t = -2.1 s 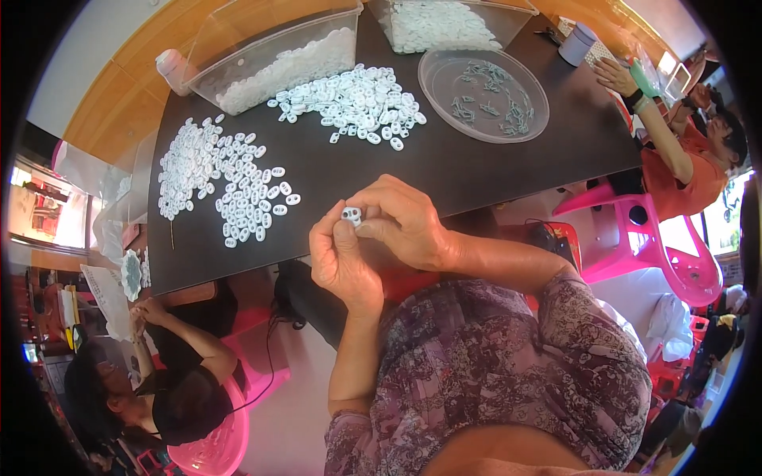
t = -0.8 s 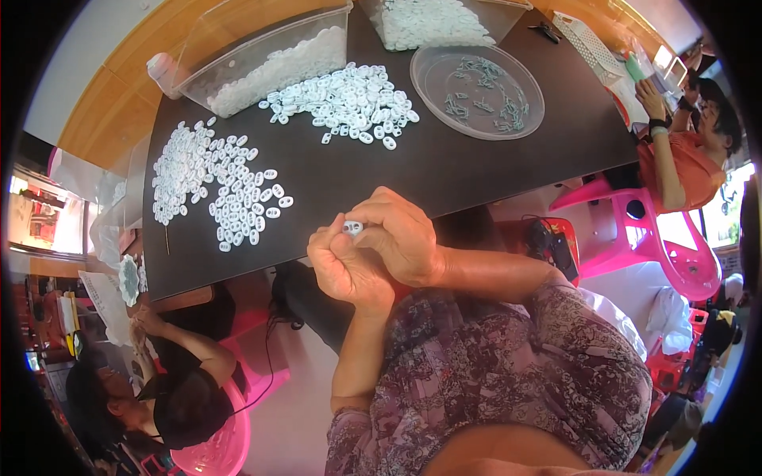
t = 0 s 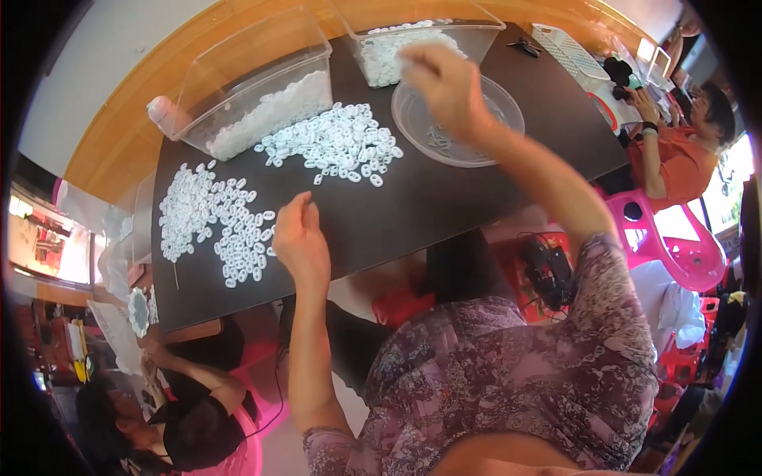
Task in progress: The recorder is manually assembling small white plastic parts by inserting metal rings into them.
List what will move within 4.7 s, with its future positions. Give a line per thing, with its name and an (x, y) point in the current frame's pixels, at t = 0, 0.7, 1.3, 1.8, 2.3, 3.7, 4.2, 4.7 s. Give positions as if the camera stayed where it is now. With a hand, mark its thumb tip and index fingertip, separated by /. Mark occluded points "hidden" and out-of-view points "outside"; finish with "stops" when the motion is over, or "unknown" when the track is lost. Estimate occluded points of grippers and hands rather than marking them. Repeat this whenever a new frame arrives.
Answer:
small white plastic base piece: hidden hidden hidden (368, 227) (370, 227) (347, 238) (350, 249) (356, 250)
left hand: (308, 208)/(303, 194) (317, 188)/(315, 184) (364, 217)/(362, 217) (375, 228)/(366, 214) (375, 230)/(370, 218) (349, 238)/(344, 228) (349, 248)/(352, 244) (354, 251)/(357, 245)
right hand: (402, 71)/(402, 61) (454, 109)/(449, 107) (441, 125)/(437, 124) (426, 125)/(426, 123) (448, 126)/(439, 124) (368, 228)/(363, 221) (364, 243)/(357, 229) (365, 247)/(361, 233)

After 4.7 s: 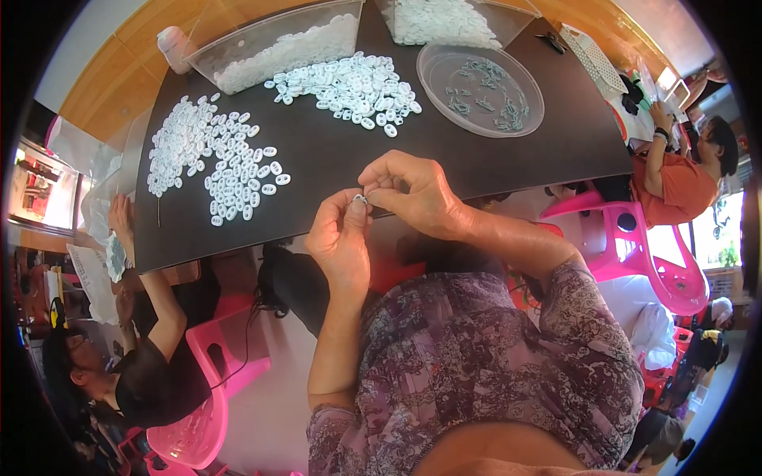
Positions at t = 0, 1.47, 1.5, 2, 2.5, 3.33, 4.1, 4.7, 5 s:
small white plastic base piece: (360, 199) (360, 215) (360, 215) (357, 205) (350, 196) (352, 191) (360, 185) (364, 187) (354, 190)
small metal ring: (363, 195) (365, 213) (364, 213) (364, 201) (356, 191) (357, 186) (364, 182) (369, 186) (361, 186)
white oval plastic cover piece: (391, 130) (391, 130) (391, 130) (391, 130) (388, 128) (383, 143) (368, 182) (371, 176) (374, 175)
left hand: (358, 199)/(361, 194) (362, 218)/(361, 209) (362, 218)/(361, 210) (357, 206)/(357, 198) (349, 196)/(349, 189) (351, 191)/(351, 184) (359, 185)/(360, 179) (359, 187)/(365, 182) (354, 191)/(355, 185)
right hand: (370, 196)/(368, 181) (374, 207)/(371, 205) (374, 208)/(371, 206) (381, 192)/(380, 185) (399, 135)/(396, 135) (386, 147)/(388, 137) (374, 175)/(372, 181) (378, 176)/(367, 172) (382, 175)/(373, 169)

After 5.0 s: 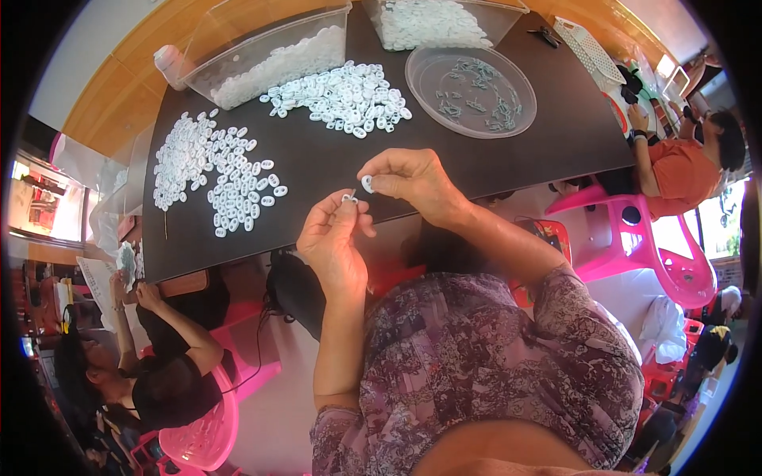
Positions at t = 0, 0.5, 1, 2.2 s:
white oval plastic cover piece: (367, 183) (361, 187) (359, 192) (360, 197)

